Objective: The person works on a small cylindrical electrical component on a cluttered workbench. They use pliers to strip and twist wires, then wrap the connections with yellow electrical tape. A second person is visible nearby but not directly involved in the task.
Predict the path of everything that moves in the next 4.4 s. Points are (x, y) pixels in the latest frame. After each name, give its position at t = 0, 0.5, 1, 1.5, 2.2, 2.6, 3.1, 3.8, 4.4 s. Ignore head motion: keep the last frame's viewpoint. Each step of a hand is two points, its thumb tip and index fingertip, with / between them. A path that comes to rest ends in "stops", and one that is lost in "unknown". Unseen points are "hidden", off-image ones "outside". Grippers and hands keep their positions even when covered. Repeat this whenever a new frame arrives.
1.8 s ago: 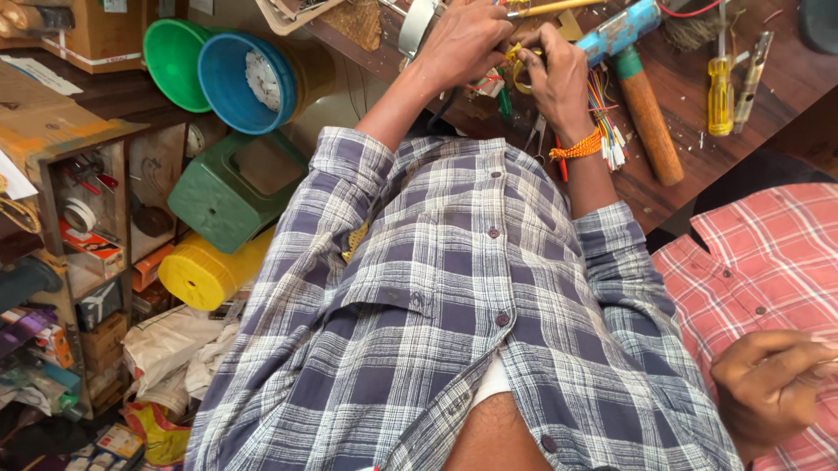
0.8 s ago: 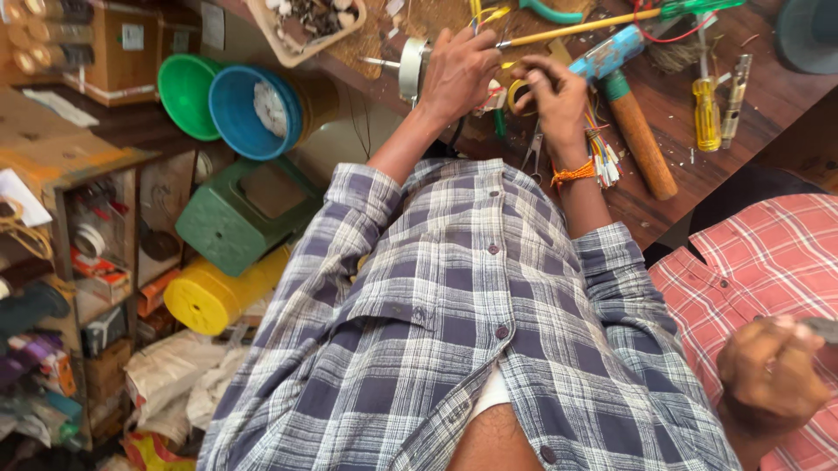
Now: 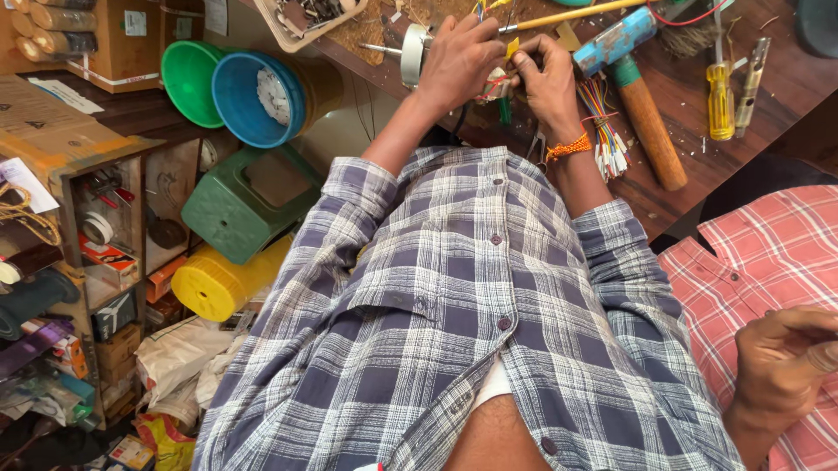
cylindrical electric motor with wires: (433, 60) (451, 69) (444, 66) (430, 67) (423, 71) (440, 83) (426, 64) (438, 75) (441, 73)
left hand: (500, 61)/(500, 53) (493, 38)/(511, 36) (517, 58)/(518, 40) (507, 57)/(503, 47) (494, 69)/(491, 56) (500, 66)/(497, 66) (493, 60)/(503, 29) (516, 66)/(547, 34) (518, 77)/(553, 55)
right hand: (515, 53)/(515, 57) (516, 54)/(519, 55) (518, 51)/(521, 51) (528, 50)/(525, 63) (505, 62)/(505, 68) (504, 75)/(505, 69) (533, 65)/(544, 39) (530, 64)/(525, 70) (546, 70)/(534, 82)

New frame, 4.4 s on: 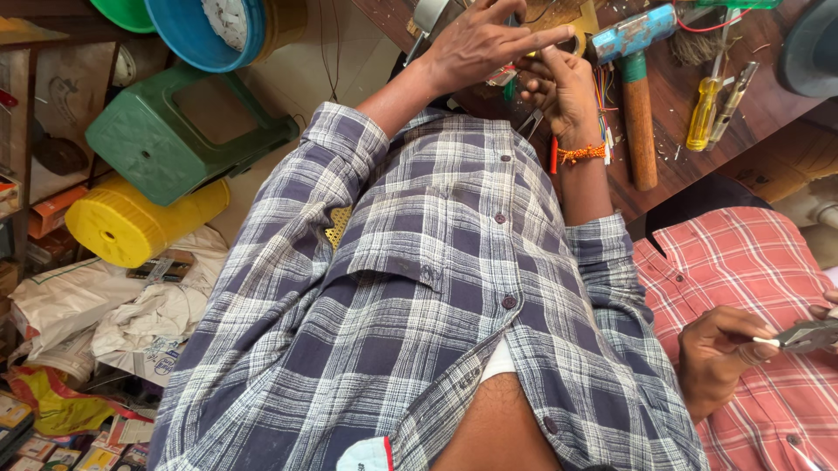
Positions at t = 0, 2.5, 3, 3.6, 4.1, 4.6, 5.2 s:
cylindrical electric motor with wires: (445, 21) hidden hidden (492, 32) stops
right hand: (549, 44)/(533, 55) (534, 56)/(543, 42) (536, 49)/(540, 45) (533, 50)/(538, 42) (541, 47)/(545, 32) (539, 45)/(547, 49) (582, 47)/(558, 37)

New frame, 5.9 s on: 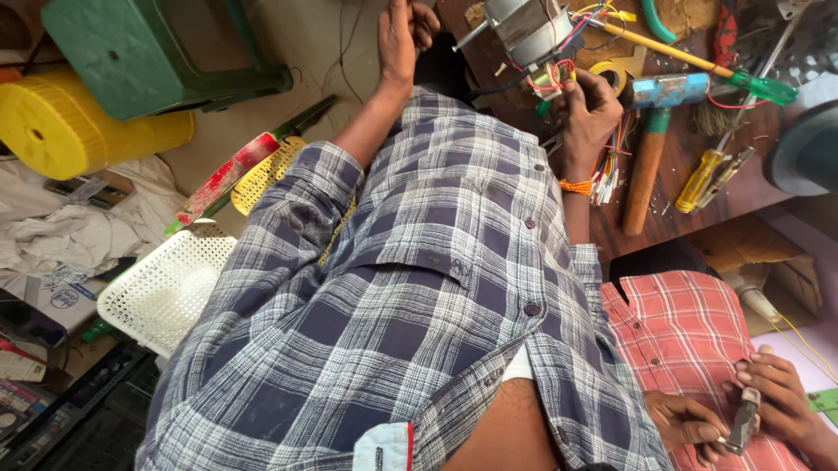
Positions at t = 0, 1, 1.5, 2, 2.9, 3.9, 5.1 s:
yellow electrical tape roll: (606, 79) (606, 79) (606, 79) (606, 79) (606, 79) (606, 79) (636, 70)
cylindrical electric motor with wires: (528, 26) outside stops
left hand: outside/(434, 16) outside (643, 61)/(648, 51) outside (612, 30)/outside (588, 47)/(599, 29) (585, 113)/(638, 21)
right hand: (571, 80)/(571, 73) (633, 57)/(620, 55) (611, 40)/(614, 10) (606, 32)/(613, 11) (623, 22)/(630, 26) (606, 50)/(610, 48) (653, 91)/(671, 46)

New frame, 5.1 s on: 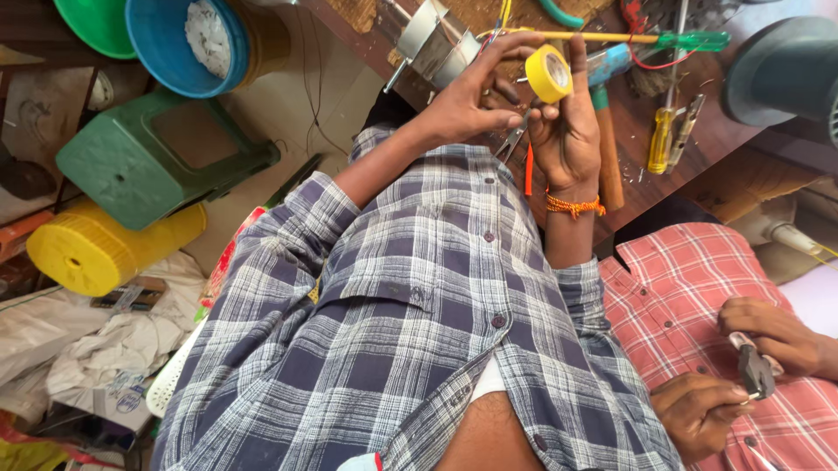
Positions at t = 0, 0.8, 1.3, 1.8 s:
yellow electrical tape roll: (549, 73) (534, 85) (530, 90) (533, 78)
left hand: (518, 122)/(532, 35) (524, 102)/(525, 43) (507, 89)/(506, 78) (502, 68)/(504, 63)
right hand: (574, 83)/(579, 39) (530, 104)/(540, 75) (517, 110)/(535, 80) (507, 107)/(535, 80)

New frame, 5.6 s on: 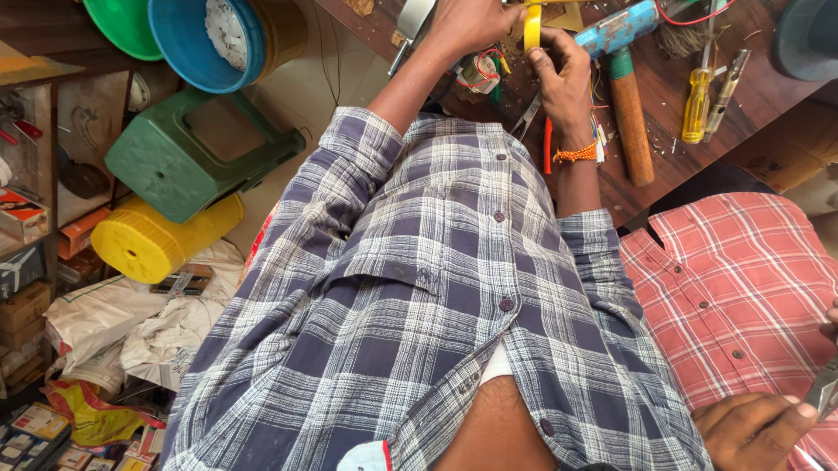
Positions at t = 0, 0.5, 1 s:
yellow electrical tape roll: (533, 27) (549, 10) (536, 23)
right hand: (532, 50)/(528, 37) (537, 33)/outside (527, 47)/(535, 33)

